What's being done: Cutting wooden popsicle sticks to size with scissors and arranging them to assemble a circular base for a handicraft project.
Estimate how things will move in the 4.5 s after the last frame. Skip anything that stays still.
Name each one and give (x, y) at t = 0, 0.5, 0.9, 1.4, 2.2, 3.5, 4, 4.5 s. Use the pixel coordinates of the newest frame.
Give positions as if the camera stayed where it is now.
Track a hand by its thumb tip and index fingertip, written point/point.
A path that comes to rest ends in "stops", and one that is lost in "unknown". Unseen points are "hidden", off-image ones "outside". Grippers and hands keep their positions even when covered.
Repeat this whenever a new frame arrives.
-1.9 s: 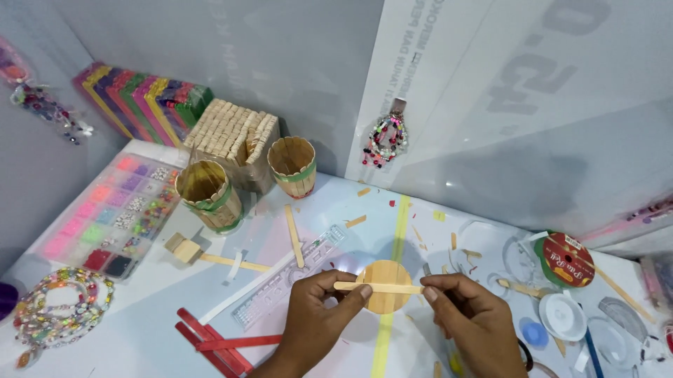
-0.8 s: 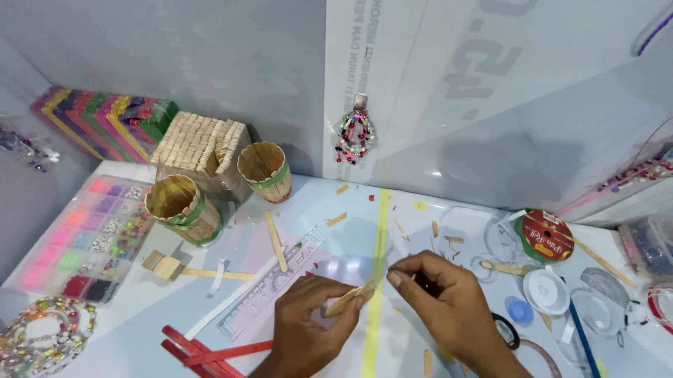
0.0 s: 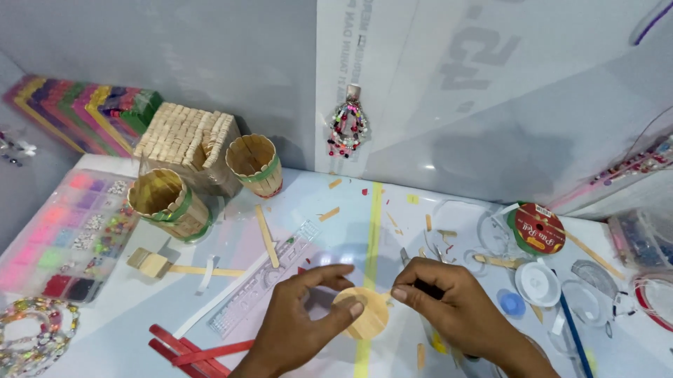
round wooden stick disc: (361, 313) (347, 320) (336, 309) (335, 309) (336, 311) (339, 301) (313, 274) (340, 308)
plain popsicle stick: (364, 293) (368, 296) (354, 283) (354, 283) (355, 284) (353, 273) (315, 244) hidden
black-handled scissors: (466, 295) (466, 295) (460, 296) (473, 293) (471, 287) (429, 313) (415, 315) (388, 326)
left hand: (361, 305)/(352, 268) (360, 306)/(361, 309) (346, 292)/(349, 292) (347, 293)/(347, 300) (348, 294)/(350, 295) (346, 285)/(350, 282) (315, 259)/(317, 255) (350, 290)/(350, 287)
right hand: (394, 290)/(395, 300) (398, 276)/(392, 296) (463, 322)/(457, 303) (473, 325)/(490, 281) (478, 322)/(485, 292) (440, 353)/(433, 305) (420, 354)/(413, 318) (413, 354)/(391, 325)

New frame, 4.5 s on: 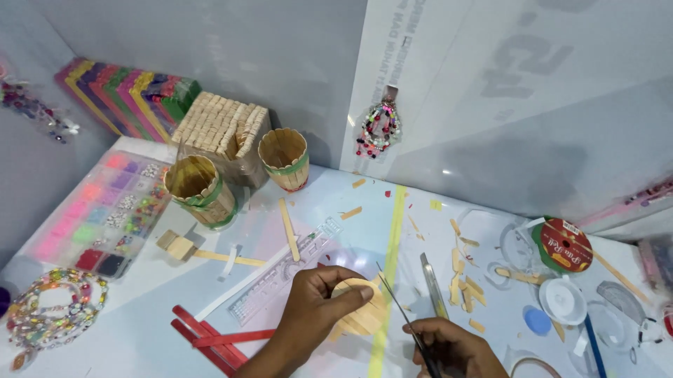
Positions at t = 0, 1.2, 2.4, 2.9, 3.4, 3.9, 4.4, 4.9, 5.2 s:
round wooden stick disc: (359, 307) (365, 321) (363, 303) (355, 283) (348, 274) (345, 274) (347, 266) (357, 275) (370, 283)
plain popsicle stick: hidden hidden hidden (386, 301) (381, 279) (377, 266) (379, 255) (390, 267) (404, 274)
black-handled scissors: (410, 328) (404, 332) (424, 318) (421, 315) (429, 326) (421, 338) (414, 342) stops
clear and yellow utility knife: (435, 294) (435, 294) (435, 294) (435, 294) (435, 294) (435, 294) (435, 294) (438, 312) hidden
tiny wooden stick offcut: hidden (392, 297) (426, 288) (421, 284) (426, 295) (419, 312) (412, 310) (407, 309) hidden
left hand: (371, 290)/(369, 287) (382, 308)/(383, 308) (377, 294)/(373, 275) (357, 273)/(341, 241) (347, 266)/(332, 236) (344, 267)/(339, 244) (345, 264)/(331, 234) (355, 274)/(342, 240) (368, 282)/(358, 252)
right hand: (429, 359)/(405, 329) (407, 370)/(398, 329) (430, 341)/(409, 325) (425, 337)/(424, 291) (431, 353)/(433, 298) (424, 375)/(423, 306) outside/(436, 328) (424, 376)/(432, 343) (395, 317)/(395, 300)

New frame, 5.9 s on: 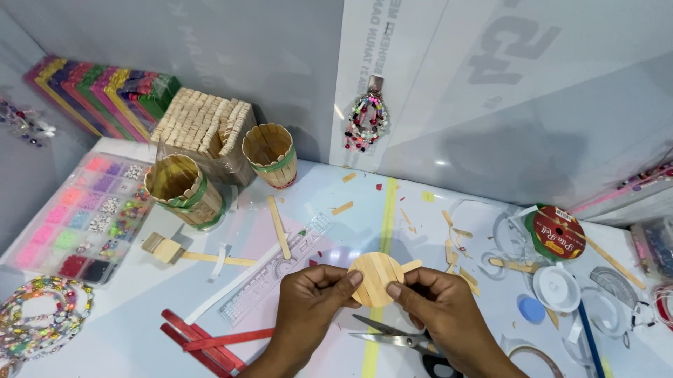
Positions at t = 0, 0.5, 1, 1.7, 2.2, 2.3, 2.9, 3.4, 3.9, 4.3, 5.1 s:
round wooden stick disc: (375, 279) (374, 279) (362, 313) (341, 288) (358, 319) (368, 332) (380, 325) (367, 316) (368, 332) stops
plain popsicle stick: (409, 267) (407, 266) (387, 289) (357, 258) (386, 306) (389, 307) (405, 311) (388, 294) (393, 307) (394, 308) hidden
black-handled scissors: (406, 339) (406, 339) (406, 339) (408, 333) (426, 324) (426, 323) (420, 326) (464, 312) (406, 339) (401, 336) (398, 332)
left hand: (360, 276)/(363, 276) (359, 275)/(360, 279) (376, 302)/(379, 303) (349, 273)/(350, 281) (372, 315)/(377, 309) (382, 334)/(389, 327) (392, 319)/(399, 310) (377, 307)/(384, 298) (382, 318)/(385, 315) stops
right hand: (390, 287)/(392, 294) (387, 287)/(390, 293) (384, 317)/(386, 312) (441, 367)/(426, 331) (449, 355)/(444, 303) (449, 356)/(443, 299) (437, 367)/(438, 299) (466, 367)/(466, 304) (428, 369)/(399, 340) outside/(401, 334) (412, 371)/(395, 329)

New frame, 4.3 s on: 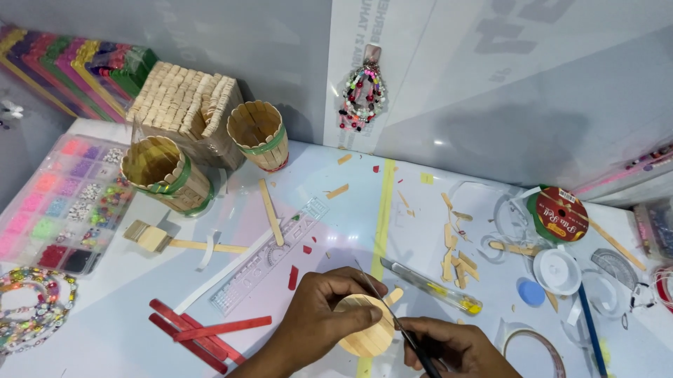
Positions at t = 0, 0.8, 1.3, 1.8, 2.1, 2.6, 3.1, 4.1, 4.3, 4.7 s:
round wooden stick disc: (364, 325) (361, 325) (361, 326) (361, 330) (361, 332) (361, 334) (361, 335) (344, 284) (351, 307) (351, 316)
black-handled scissors: (399, 324) (396, 321) (399, 324) (400, 327) (400, 328) (401, 330) (405, 334) (421, 313) stops
rounded wooden stick tip: hidden (390, 295) (391, 295) (392, 301) (392, 302) (392, 305) (397, 306) hidden hidden hidden
left hand: (378, 312)/(382, 307) (377, 311)/(380, 305) (377, 313)/(378, 307) (377, 317)/(377, 313) (379, 319)/(378, 316) (379, 322)/(376, 318) (378, 323)/(372, 324) (343, 265)/(350, 276) (351, 284)/(361, 288) (354, 292)/(366, 294)
right hand: (420, 368)/(398, 321) (410, 360)/(392, 317) (416, 357)/(394, 323) (425, 362)/(403, 324) (426, 364)/(404, 326) (430, 366)/(406, 328) (432, 362)/(405, 332) (444, 351)/(436, 315) (417, 328)/(418, 316) (420, 305)/(416, 306)

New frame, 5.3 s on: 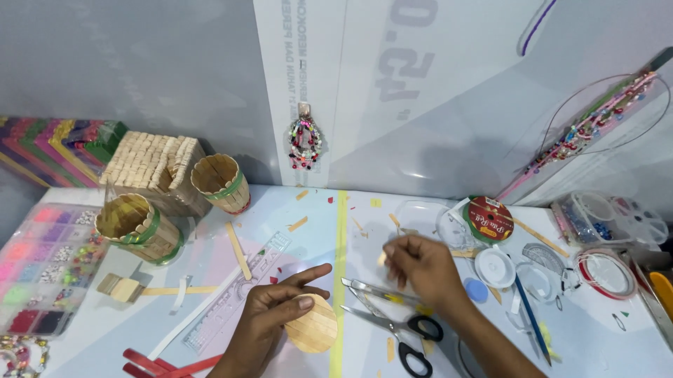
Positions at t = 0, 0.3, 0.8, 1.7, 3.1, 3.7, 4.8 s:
round wooden stick disc: (310, 323) (310, 322) (309, 322) (326, 294) (348, 321) stops
rounded wooden stick tip: (382, 258) (373, 204) (369, 202) (362, 200) stops
short wooden stick piece: hidden hidden hidden hidden (418, 270) (422, 266) (339, 336)
left hand: (312, 302)/(322, 305) (312, 299)/(323, 303) (304, 298)/(319, 298) (318, 294)/(321, 284) (327, 325)/(334, 314) (323, 301)/(324, 295) (323, 314)/(322, 298)
right hand: (387, 249)/(386, 258) (381, 196)/(377, 203) (364, 207)/(360, 205) (335, 289)/(336, 296) (429, 285)/(431, 278) (432, 279)/(436, 283) (348, 342)/(349, 343)

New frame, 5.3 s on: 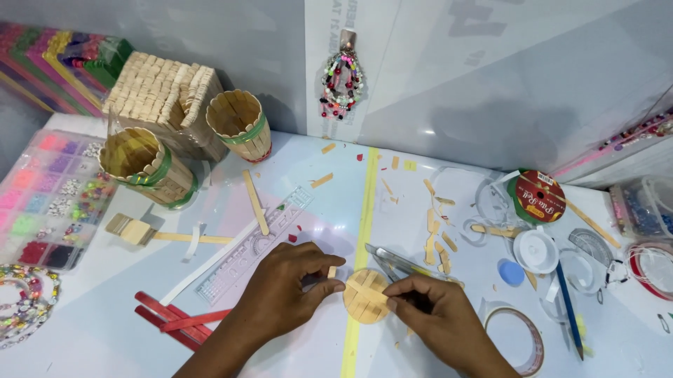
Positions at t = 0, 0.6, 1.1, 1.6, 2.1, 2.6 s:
round wooden stick disc: (367, 295) (367, 295) (367, 295) (367, 295) (366, 303) (383, 303)
tiny wooden stick offcut: (332, 272) (342, 246) (356, 233) (370, 219) stops
short wooden stick piece: (375, 297) (411, 268) (467, 247) (474, 247) (455, 257) (392, 288)
left hand: (345, 287)/(345, 266) (348, 257)/(353, 234) (367, 219)/(371, 212) (381, 279)/(384, 257) (371, 307)/(379, 264) (396, 300)/(395, 274)
right hand: (388, 300)/(383, 298) (422, 274)/(421, 273) (481, 251)/(481, 247) (486, 251)/(488, 242) (465, 265)/(470, 260) (405, 290)/(406, 289)

